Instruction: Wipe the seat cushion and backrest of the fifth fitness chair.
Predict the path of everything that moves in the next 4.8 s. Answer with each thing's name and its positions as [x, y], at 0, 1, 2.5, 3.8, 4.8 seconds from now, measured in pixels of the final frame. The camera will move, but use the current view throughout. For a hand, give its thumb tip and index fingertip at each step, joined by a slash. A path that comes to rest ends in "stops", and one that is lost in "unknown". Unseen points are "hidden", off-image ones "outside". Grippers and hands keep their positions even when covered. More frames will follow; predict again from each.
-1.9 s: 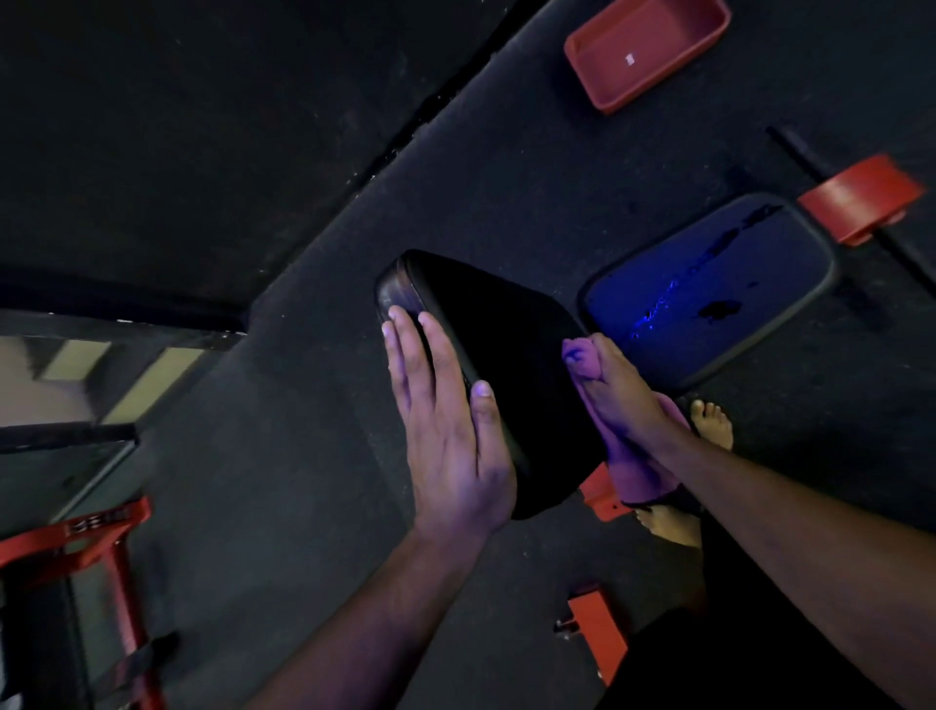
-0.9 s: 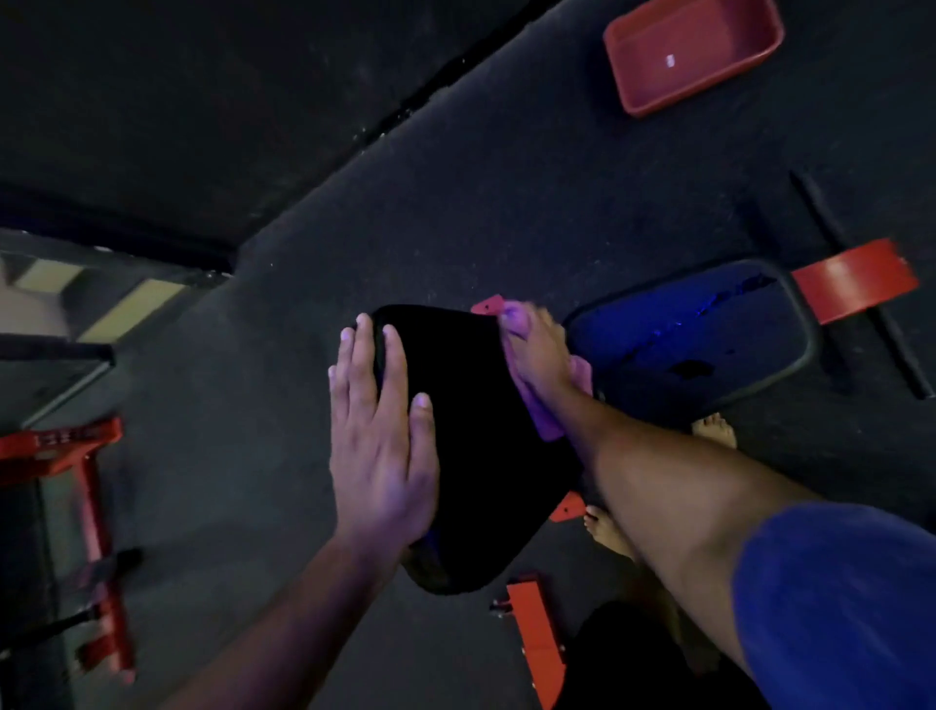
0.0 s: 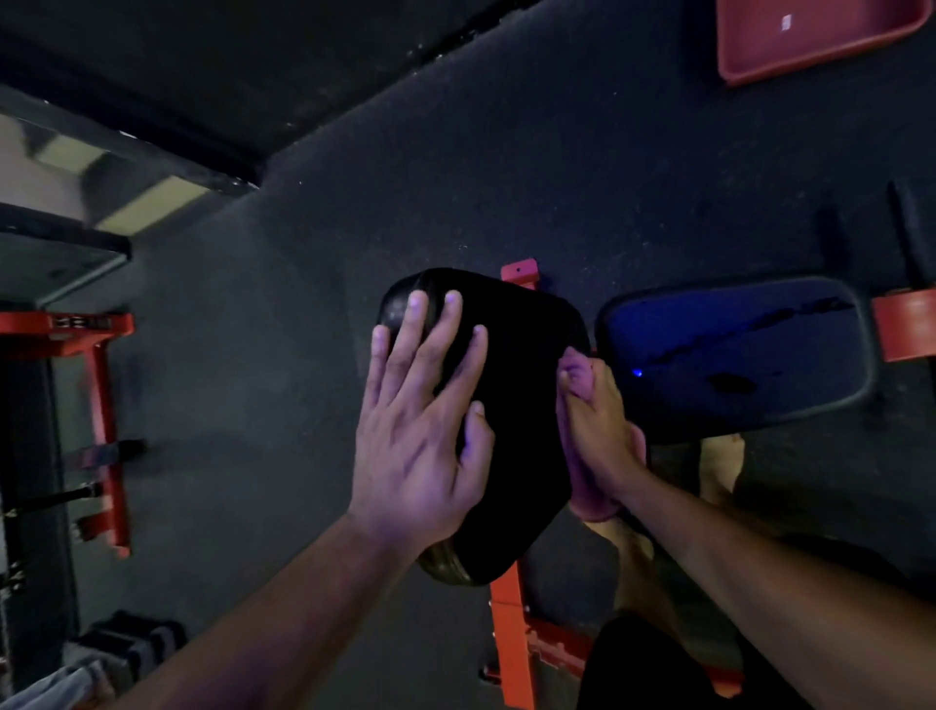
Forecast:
pink-purple towel: [585, 436] [594, 439] [450, 248] [517, 277] [587, 317]
left hand: [474, 400]/[476, 328] [515, 446]/[506, 409] [436, 369]/[444, 328] [430, 347]/[403, 287] [438, 299]/[451, 260]
right hand: [564, 377]/[561, 373] [584, 383]/[579, 380] [386, 221]/[380, 236] [438, 251]/[440, 265] [528, 304]/[537, 312]

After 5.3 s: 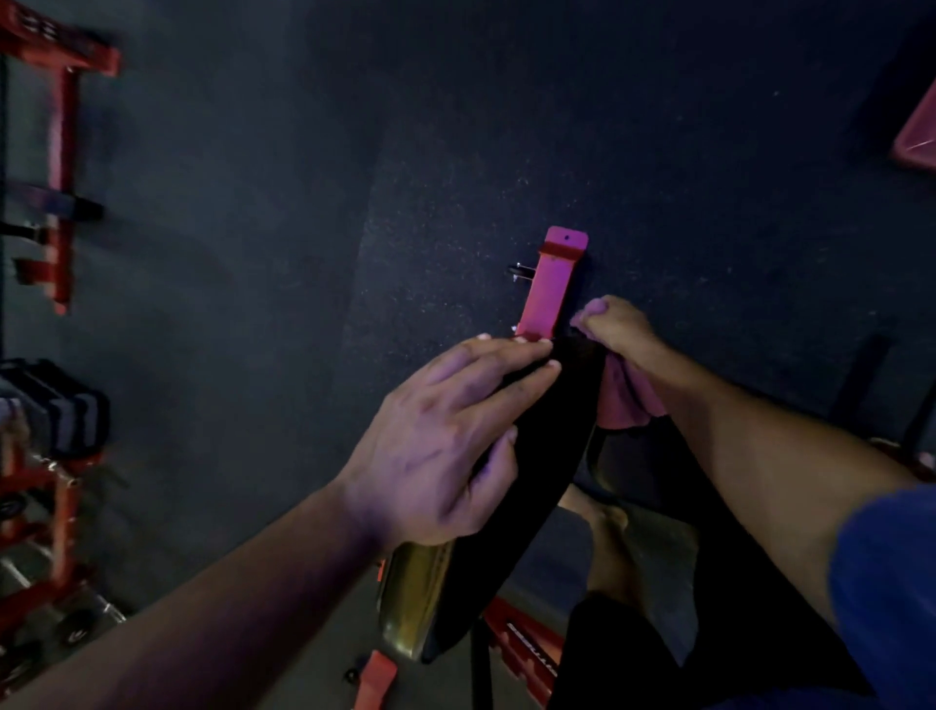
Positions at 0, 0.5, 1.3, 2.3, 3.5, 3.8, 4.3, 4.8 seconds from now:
pink-purple towel: [620, 376] [630, 383] [603, 425] [590, 514] [918, 696] [914, 639] [884, 504] [913, 546]
left hand: [505, 414]/[541, 356] [529, 457]/[561, 423] [488, 540]/[525, 498] [488, 536]/[527, 497] [736, 630]/[715, 570] [768, 583]/[746, 529] [769, 510]/[745, 464] [775, 520]/[747, 474]
right hand: [585, 324]/[590, 336] [621, 322]/[626, 326] [617, 377]/[605, 376] [588, 459]/[577, 462] [899, 652]/[901, 619] [898, 604]/[902, 560] [835, 499]/[842, 461] [912, 536]/[910, 508]

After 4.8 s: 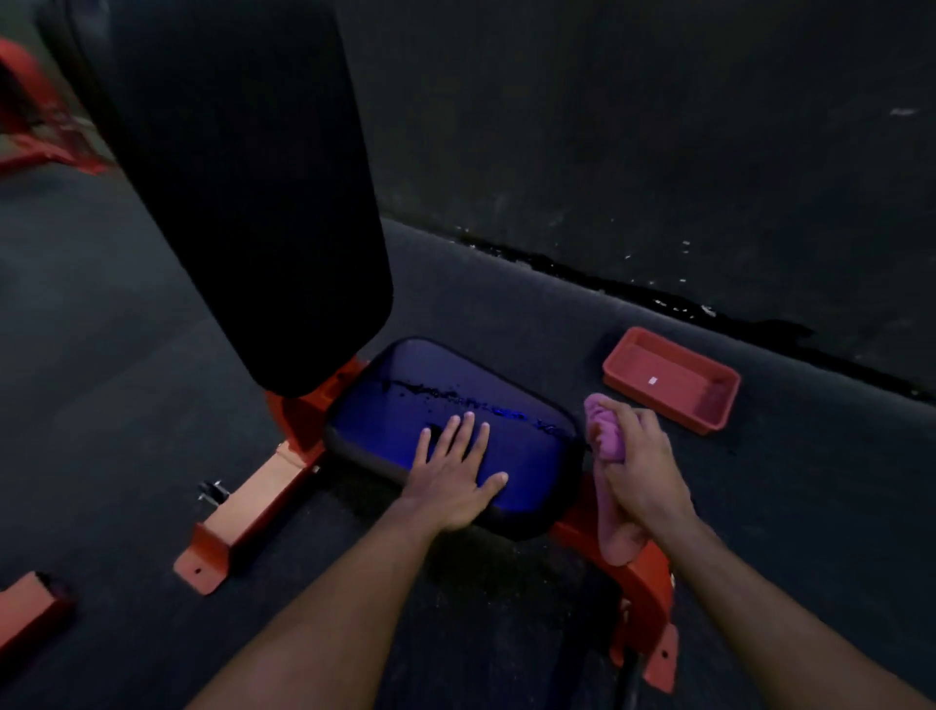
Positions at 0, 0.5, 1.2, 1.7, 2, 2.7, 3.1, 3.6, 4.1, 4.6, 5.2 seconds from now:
pink-purple towel: [613, 471] [555, 524] [580, 475] [622, 522] [599, 451] [567, 485] [576, 452] [544, 426] [515, 405] [488, 388] [454, 450]
left hand: [502, 472]/[482, 420] [506, 457]/[501, 401] [506, 456]/[500, 399] [501, 450]/[483, 401] [486, 436]/[462, 392] [426, 429]/[411, 399] [425, 427]/[411, 395] [407, 417]/[397, 388] [389, 420]/[380, 390] [388, 420]/[381, 392] [358, 406]/[351, 385]
right hand: [609, 454]/[600, 410] [559, 464]/[581, 434] [587, 431]/[597, 423] [617, 467]/[610, 438] [579, 431]/[569, 393] [522, 450]/[523, 434] [541, 404]/[550, 389] [491, 379]/[494, 362] [465, 387]/[463, 365] [444, 375]/[440, 356] [395, 452]/[382, 426]

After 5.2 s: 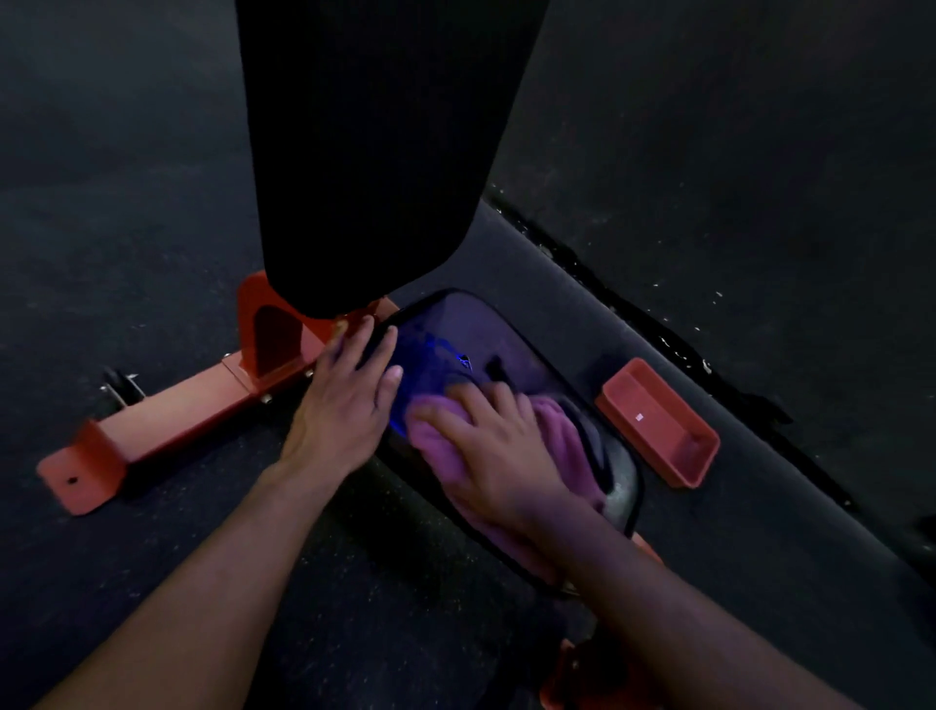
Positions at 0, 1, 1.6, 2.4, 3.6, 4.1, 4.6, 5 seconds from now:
pink-purple towel: [512, 466] [568, 427] [523, 361] [472, 369] [414, 411] [447, 449] [480, 486] [542, 520]
left hand: [393, 363]/[381, 328] [438, 415]/[425, 362] [487, 519]/[484, 454] [441, 478]/[446, 444] [386, 262]/[428, 212] [387, 271]/[421, 215] [402, 276]/[434, 220] [463, 410]/[479, 367]
right hand: [430, 442]/[419, 400] [516, 365]/[508, 334] [465, 331]/[455, 308] [395, 347]/[392, 318] [335, 463]/[310, 427] unknown

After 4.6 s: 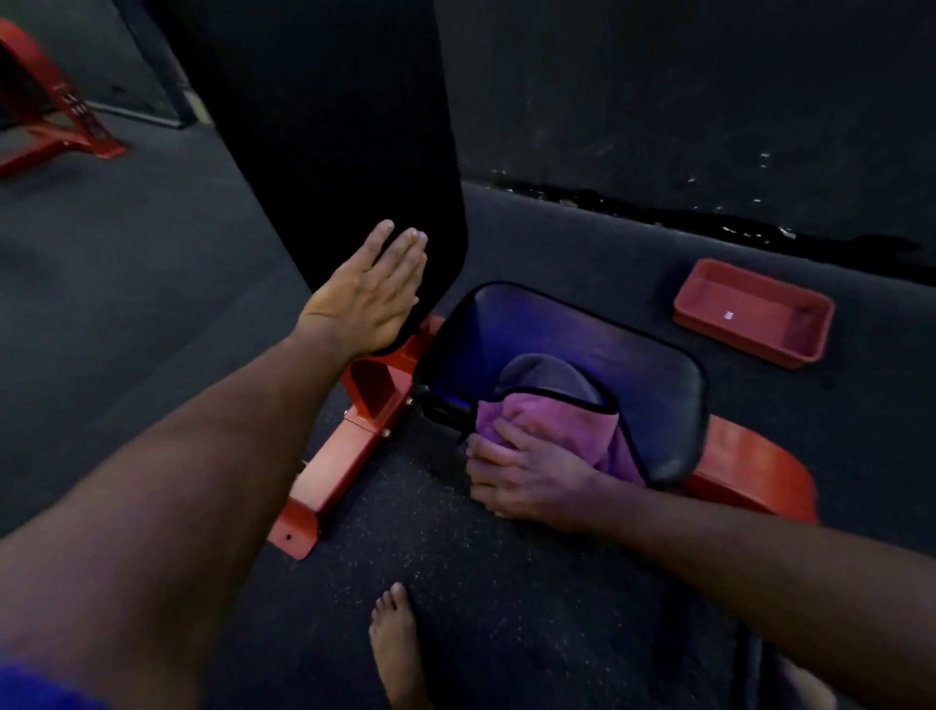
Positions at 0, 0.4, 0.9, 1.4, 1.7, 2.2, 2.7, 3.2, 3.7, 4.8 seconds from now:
pink-purple towel: [559, 427] [625, 436] [621, 434] [653, 438] [808, 440] [643, 336] [645, 339] [603, 325] [598, 320] [531, 302]
left hand: [428, 299]/[434, 247] [519, 375]/[522, 337] [509, 372]/[522, 337] [512, 369]/[521, 337] [607, 383]/[573, 343] [604, 390]/[581, 334] [602, 393]/[582, 335] [538, 379]/[537, 327] [534, 384]/[536, 332] [564, 397]/[550, 355]
right hand: [529, 509]/[499, 488] [585, 485]/[560, 481] [568, 494]/[544, 488] [612, 518]/[588, 503] [798, 378]/[803, 357] [600, 313]/[595, 316] [597, 307]/[592, 314] [548, 289]/[547, 296] [542, 292]/[535, 293] [461, 288]/[473, 287]

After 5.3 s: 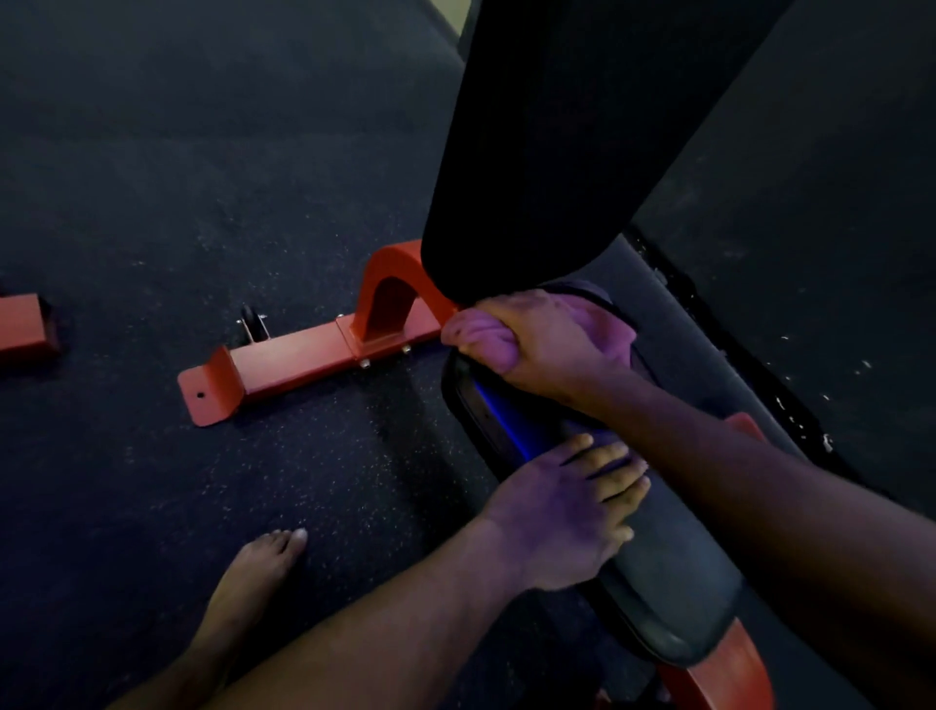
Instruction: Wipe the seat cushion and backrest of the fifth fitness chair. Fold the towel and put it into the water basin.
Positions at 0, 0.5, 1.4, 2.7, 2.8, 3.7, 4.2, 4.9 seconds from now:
pink-purple towel: [544, 331] [569, 332] [524, 339] outside outside hidden hidden hidden
left hand: [619, 523]/[635, 472] [622, 535]/[639, 489] [628, 527]/[641, 490] [795, 602]/[771, 487] [816, 577]/[778, 484] unknown
right hand: [468, 350]/[465, 334] [486, 350]/[490, 321] [475, 366]/[461, 334] outside outside unknown

